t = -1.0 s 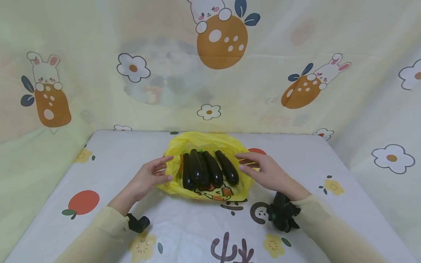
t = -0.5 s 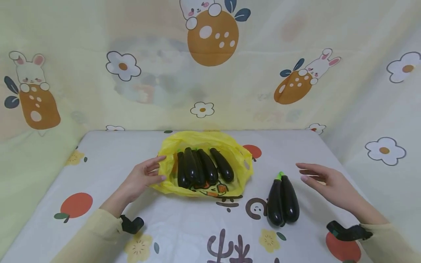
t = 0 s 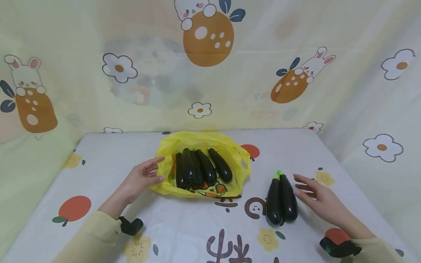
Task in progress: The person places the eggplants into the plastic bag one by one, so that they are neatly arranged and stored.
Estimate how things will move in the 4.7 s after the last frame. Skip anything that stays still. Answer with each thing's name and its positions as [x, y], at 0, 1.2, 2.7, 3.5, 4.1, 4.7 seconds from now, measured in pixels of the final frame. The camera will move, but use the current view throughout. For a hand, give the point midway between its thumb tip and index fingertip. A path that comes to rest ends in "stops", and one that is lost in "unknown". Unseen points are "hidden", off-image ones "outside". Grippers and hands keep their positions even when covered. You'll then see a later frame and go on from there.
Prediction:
dark purple eggplant: [288, 199] [300, 191] [208, 165] [200, 163] [202, 163] [203, 164]
right hand: [297, 181] [302, 178] [210, 158] [202, 152] [204, 153] [251, 152]

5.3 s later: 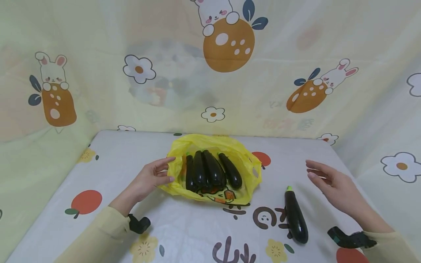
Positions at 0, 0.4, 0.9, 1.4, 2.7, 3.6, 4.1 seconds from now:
dark purple eggplant: [296, 216] [296, 216] [294, 214] [299, 206] [226, 168] stops
right hand: [309, 167] [297, 188] [291, 200] [296, 191] [228, 157] stops

